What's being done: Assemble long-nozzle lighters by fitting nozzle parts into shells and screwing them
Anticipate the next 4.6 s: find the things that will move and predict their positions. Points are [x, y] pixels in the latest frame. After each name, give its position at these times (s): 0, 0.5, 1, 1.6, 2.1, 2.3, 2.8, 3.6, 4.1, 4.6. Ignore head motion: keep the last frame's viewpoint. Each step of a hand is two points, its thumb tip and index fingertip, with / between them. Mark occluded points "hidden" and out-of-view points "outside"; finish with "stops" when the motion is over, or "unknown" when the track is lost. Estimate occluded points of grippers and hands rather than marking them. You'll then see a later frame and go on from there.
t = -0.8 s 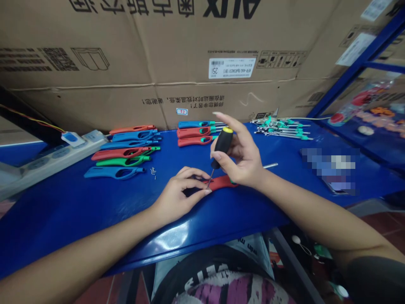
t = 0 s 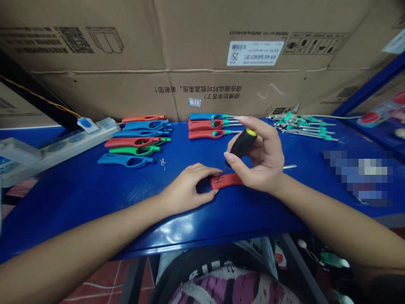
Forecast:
black and yellow screwdriver: [238, 149] [237, 154] [225, 150] [230, 157] [214, 152] [219, 153] [227, 159] [221, 154] [231, 155] [221, 153]
right hand: [229, 158]/[240, 119] [225, 166]/[236, 129] [222, 166]/[217, 125] [225, 162]/[218, 132] [214, 150]/[198, 138] [225, 150]/[199, 126] [217, 168]/[207, 149] [227, 152]/[204, 135] [221, 158]/[215, 138] [230, 152]/[207, 132]

